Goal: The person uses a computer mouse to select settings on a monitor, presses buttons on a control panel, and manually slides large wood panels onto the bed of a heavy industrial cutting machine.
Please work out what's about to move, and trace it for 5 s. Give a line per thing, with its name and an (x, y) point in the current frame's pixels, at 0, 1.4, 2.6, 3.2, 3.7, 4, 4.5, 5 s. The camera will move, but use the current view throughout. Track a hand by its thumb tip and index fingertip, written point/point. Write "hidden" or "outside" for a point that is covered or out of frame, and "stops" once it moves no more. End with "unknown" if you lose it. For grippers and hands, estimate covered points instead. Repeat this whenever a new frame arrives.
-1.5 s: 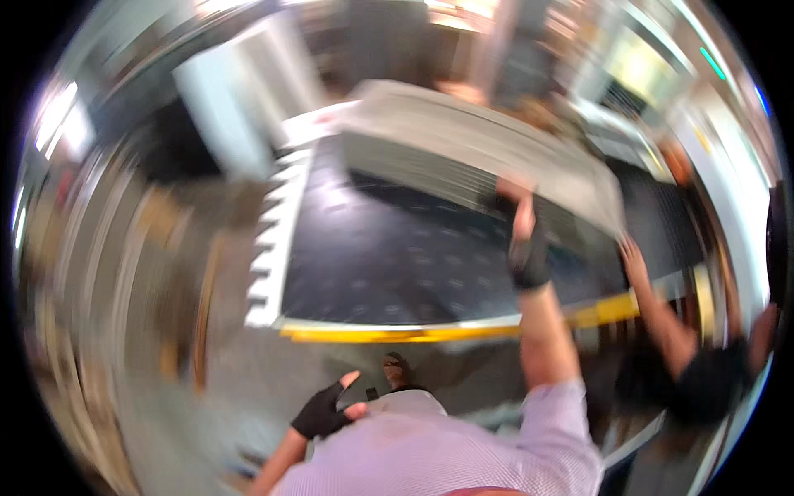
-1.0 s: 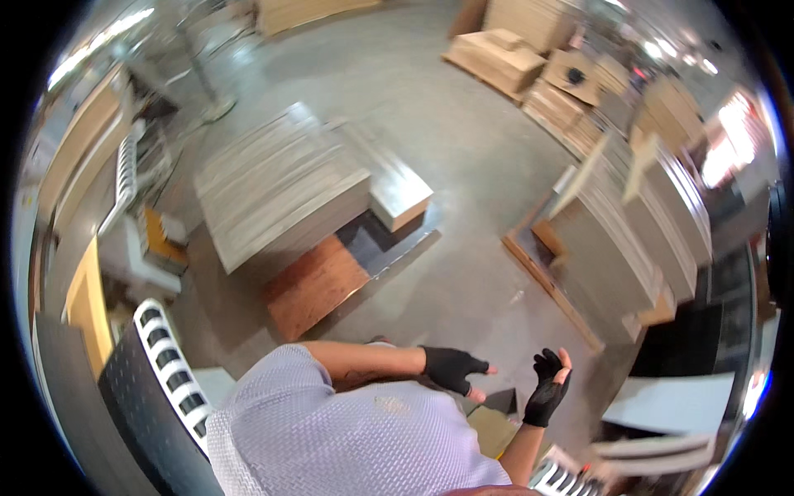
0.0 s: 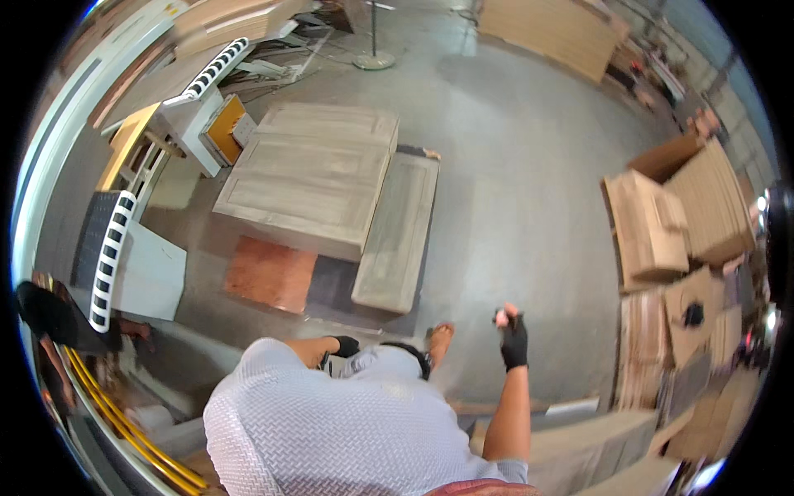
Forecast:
left hand: (361, 357)/(355, 353) (482, 94)/(467, 105) (446, 17)/(441, 21) (422, 19)/(417, 23) outside outside outside outside
right hand: (501, 318)/(504, 310) (539, 120)/(542, 125) (504, 47)/(506, 50) outside (461, 8)/(463, 11) outside outside outside

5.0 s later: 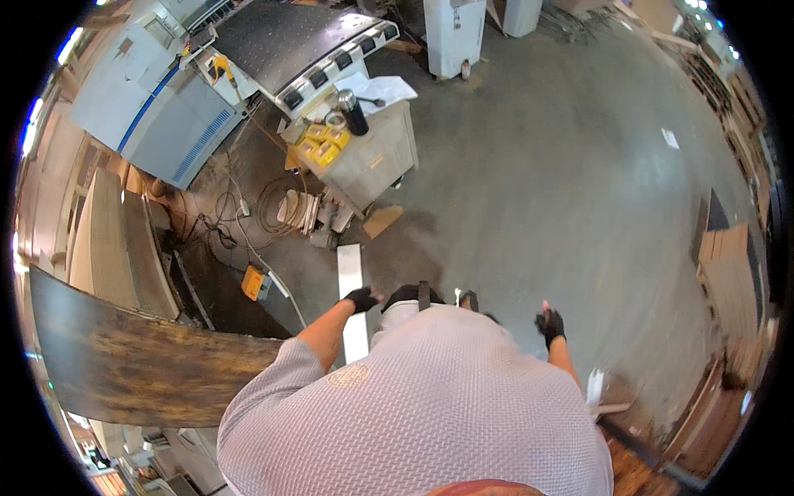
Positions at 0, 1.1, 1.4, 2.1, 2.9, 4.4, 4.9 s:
left hand: (380, 298)/(369, 286) (406, 20)/(397, 22) (354, 3)/(341, 8) (303, 18)/(286, 23) (288, 29)/(280, 34) (277, 40)/(272, 44) (278, 40)/(272, 44)
right hand: (543, 305)/(539, 312) outside outside outside (205, 34)/(199, 34) (195, 45)/(187, 46) (194, 48)/(187, 48)

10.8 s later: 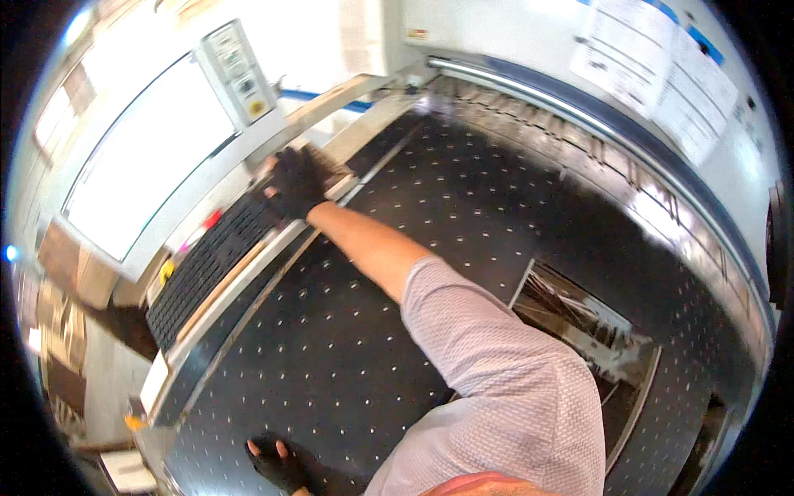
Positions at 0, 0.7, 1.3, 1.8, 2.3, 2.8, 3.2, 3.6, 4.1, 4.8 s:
left hand: (277, 443)/(250, 438) (284, 395)/(255, 387) (289, 387)/(262, 380) (287, 385)/(265, 382) (282, 389)/(253, 378) (282, 389)/(252, 379) (289, 386)/(261, 377) stops
right hand: (266, 187)/(269, 154) (264, 196)/(272, 158) (266, 195)/(268, 160) (269, 192)/(271, 163) (273, 192)/(273, 166) (275, 191)/(274, 164) (269, 184)/(267, 165) (249, 201)/(241, 198) stops

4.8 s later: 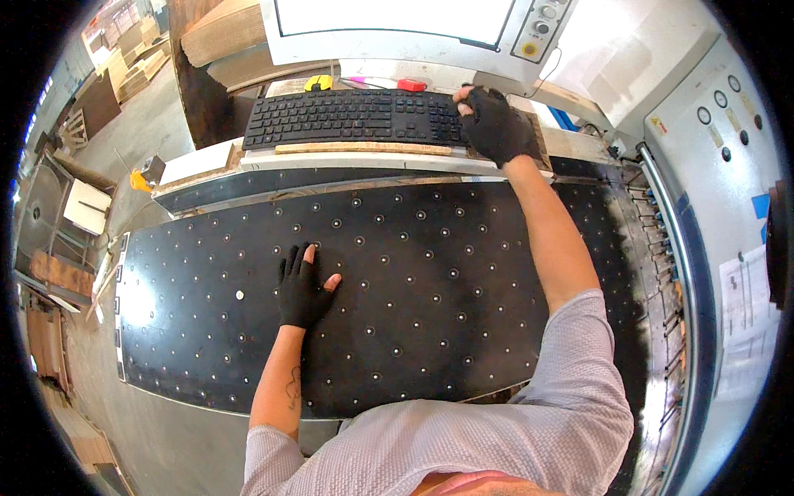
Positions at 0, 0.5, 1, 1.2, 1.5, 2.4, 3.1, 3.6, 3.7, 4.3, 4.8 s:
black and blue computer mouse: hidden (496, 129) (498, 131) (500, 131) (502, 130) (496, 126) (516, 129) (516, 129) (516, 129) (496, 128) (500, 130)
right hand: (463, 108)/(457, 100) (497, 122)/(499, 108) (502, 124)/(507, 107) (501, 123)/(507, 108) (500, 123)/(508, 105) (497, 126)/(503, 105) (466, 120)/(466, 102) (454, 113)/(449, 109) (460, 111)/(455, 106) (495, 124)/(503, 111) (495, 123)/(502, 110)

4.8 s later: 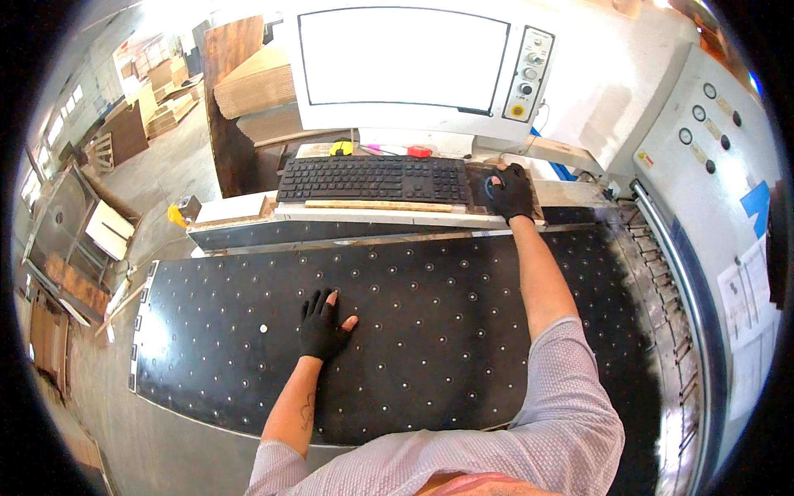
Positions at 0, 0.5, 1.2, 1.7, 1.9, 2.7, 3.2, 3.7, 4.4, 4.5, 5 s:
left hand: (354, 320)/(334, 293) (354, 317)/(338, 292) (334, 311)/(318, 289) stops

